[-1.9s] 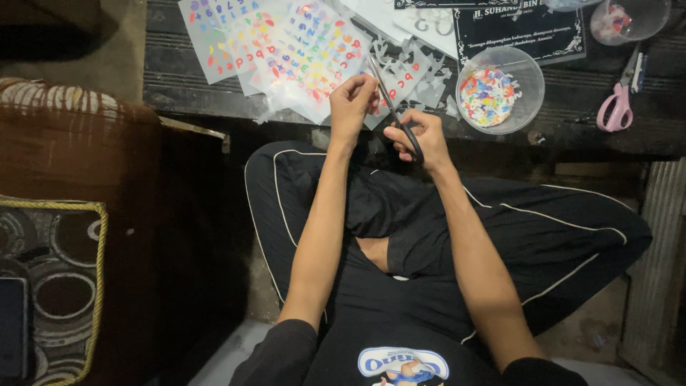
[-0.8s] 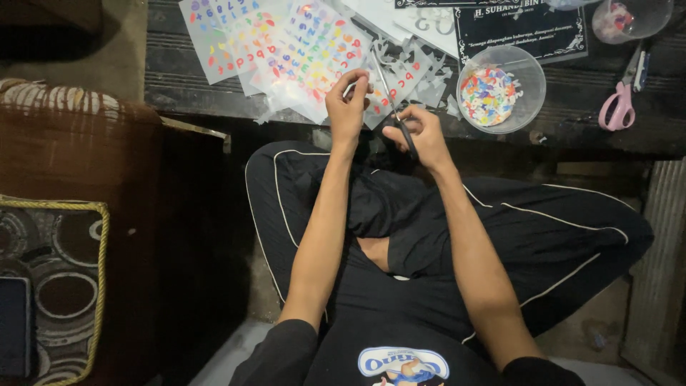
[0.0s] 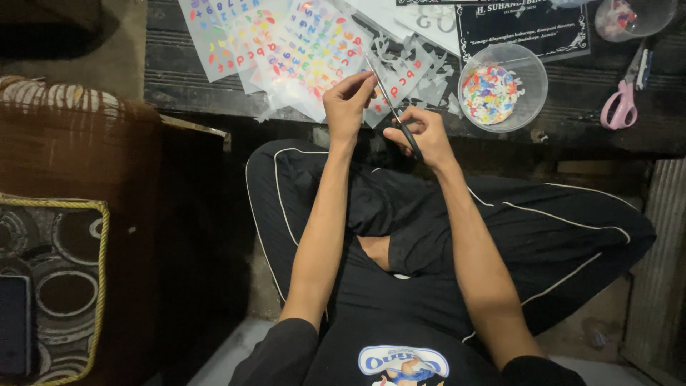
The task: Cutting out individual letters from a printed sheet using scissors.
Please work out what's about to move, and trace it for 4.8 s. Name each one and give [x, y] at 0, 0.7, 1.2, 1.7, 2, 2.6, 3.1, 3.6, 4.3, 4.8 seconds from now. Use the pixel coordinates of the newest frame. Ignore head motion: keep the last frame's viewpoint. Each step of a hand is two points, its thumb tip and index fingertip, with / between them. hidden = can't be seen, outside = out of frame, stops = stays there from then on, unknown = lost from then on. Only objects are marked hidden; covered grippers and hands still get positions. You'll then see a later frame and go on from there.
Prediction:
black-handled scissors: [393, 112] [441, 75] [443, 75] [413, 92] [396, 105] [394, 110] [401, 109] [440, 73] [533, 88] [538, 81]
translucent sheet with red letters abcdef: [400, 80] [400, 80] [400, 80] [400, 80] [400, 80] [400, 80] [400, 80] [400, 80] [405, 79] [374, 63]
small red cut-out piece: [375, 79] [393, 92] [414, 102] [395, 92] [385, 90] [378, 91] [383, 97] [411, 108] hidden hidden
left hand: [374, 77]/[373, 73] [389, 86]/[392, 82] [415, 102]/[410, 90] [392, 82]/[394, 85] [381, 79]/[384, 82] [375, 82]/[377, 83] [382, 81]/[383, 83] [415, 107]/[414, 107] [389, 104]/[384, 86] [380, 75]/[372, 79]
right hand: [386, 132]/[402, 129] [407, 102]/[429, 90] [412, 98]/[435, 87] [396, 116]/[404, 107] [390, 130]/[399, 121] [391, 135]/[398, 124] [394, 128]/[406, 121] [409, 105]/[431, 87] [496, 91]/[515, 96] [493, 86]/[515, 90]

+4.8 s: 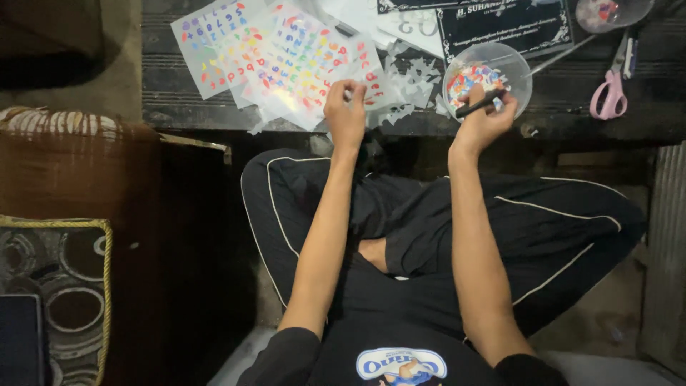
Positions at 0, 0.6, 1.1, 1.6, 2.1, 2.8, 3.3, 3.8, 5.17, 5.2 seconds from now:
black-handled scissors: [519, 79] [442, 67] [430, 73] [373, 115] [371, 127] [377, 119] [375, 115] stops
translucent sheet with red letters abcdef: [356, 73] [390, 94] [364, 94] [324, 97] [324, 92] [347, 92] [347, 91] [348, 91] [353, 98] [353, 98]
left hand: [363, 84]/[357, 88] [377, 94]/[381, 91] [366, 86]/[361, 86] [330, 80]/[330, 87] [316, 79]/[323, 92] [356, 80]/[352, 86] [356, 74]/[349, 77] [356, 75]/[350, 80] [344, 86]/[336, 73] [344, 87]/[336, 74]
right hand: [476, 87]/[498, 90] [402, 101]/[429, 85] [405, 101]/[419, 85] [373, 147]/[384, 123] [373, 158]/[381, 139] [372, 143]/[382, 126] [373, 133]/[379, 128] [375, 133]/[379, 132] [381, 132]/[396, 130] [381, 132]/[396, 129]

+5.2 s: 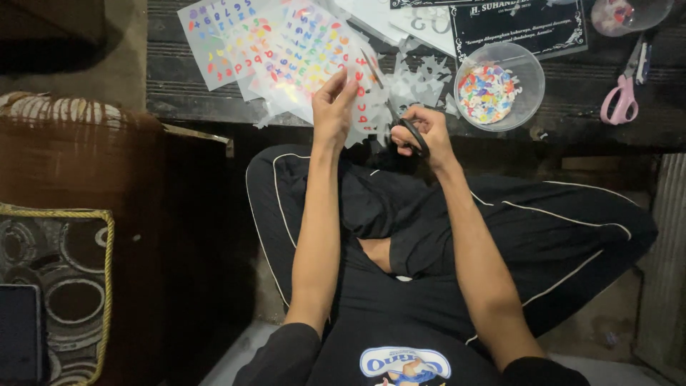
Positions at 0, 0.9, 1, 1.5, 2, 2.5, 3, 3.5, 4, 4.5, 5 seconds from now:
translucent sheet with red letters abcdef: [364, 94] [366, 93] [366, 93] [364, 84] [360, 87] [363, 86] [364, 88] [372, 78] [361, 84] [358, 84] [364, 77]
left hand: [355, 82]/[347, 69] [373, 85]/[368, 84] [377, 85]/[372, 84] [382, 87]/[376, 88] [362, 80]/[349, 101] [361, 82]/[358, 98] [357, 81]/[342, 64] [363, 78]/[369, 82] [359, 75]/[361, 82] [361, 85]/[359, 92] [368, 76]/[367, 86]

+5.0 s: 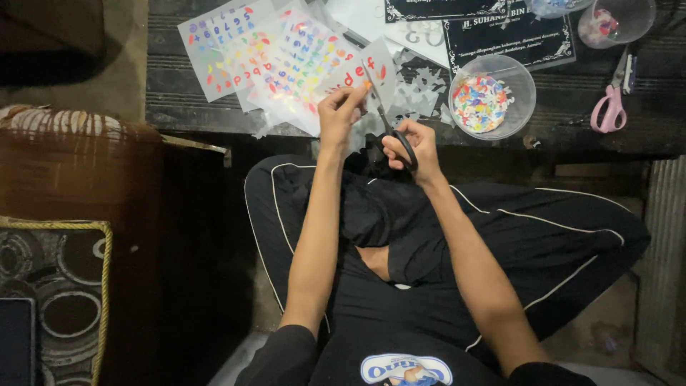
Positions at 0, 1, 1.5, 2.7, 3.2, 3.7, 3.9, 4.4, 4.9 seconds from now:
translucent sheet with red letters abcdef: [360, 88] [348, 92] [350, 99] [358, 99] [359, 102] [364, 100] [362, 98] [364, 99] [343, 89]
left hand: [364, 87]/[364, 97] [355, 85]/[355, 88] [352, 99]/[354, 104] [356, 93]/[351, 89] [350, 95]/[339, 86] [358, 90]/[349, 83] [357, 89]/[351, 84] [357, 91]/[356, 88] [343, 85]/[340, 84]
right hand: [383, 138]/[393, 139] [386, 138]/[396, 141] [388, 146]/[397, 145] [390, 144]/[400, 144] [391, 144]/[407, 147] [381, 142]/[398, 144] [382, 142]/[392, 137] stops

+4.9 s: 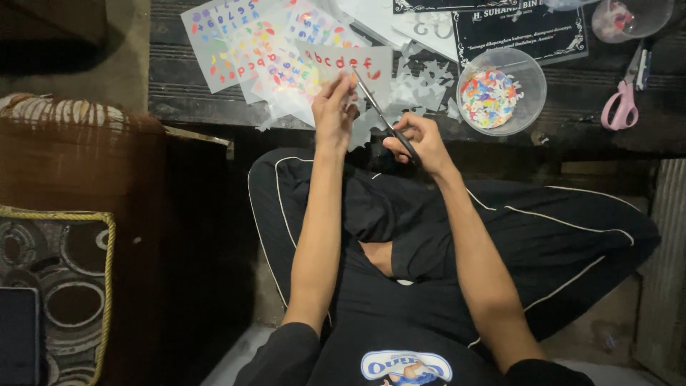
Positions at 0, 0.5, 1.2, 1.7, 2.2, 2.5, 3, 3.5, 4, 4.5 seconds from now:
black-handled scissors: [386, 121] [395, 111] [394, 109] [392, 115] stops
translucent sheet with red letters abcdef: [349, 81] [372, 87] [374, 89] [363, 90] [364, 88] [363, 84] [367, 76] [375, 83] [369, 80] [373, 92]
left hand: [350, 78]/[347, 76] [374, 84]/[370, 88] [384, 87]/[376, 92] [373, 87]/[370, 93] [366, 85]/[364, 87] [368, 83]/[366, 86] [368, 82]/[364, 77] [361, 77]/[349, 70] [366, 77]/[372, 87] [367, 82]/[368, 91]
right hand: [386, 142]/[394, 134] [395, 126]/[398, 131] [390, 124]/[398, 128] [388, 131]/[402, 131] [391, 135]/[404, 134] [390, 132]/[401, 132] [392, 129]/[405, 134] [395, 129]/[408, 132] [392, 133]/[406, 131] [398, 135]/[411, 135]

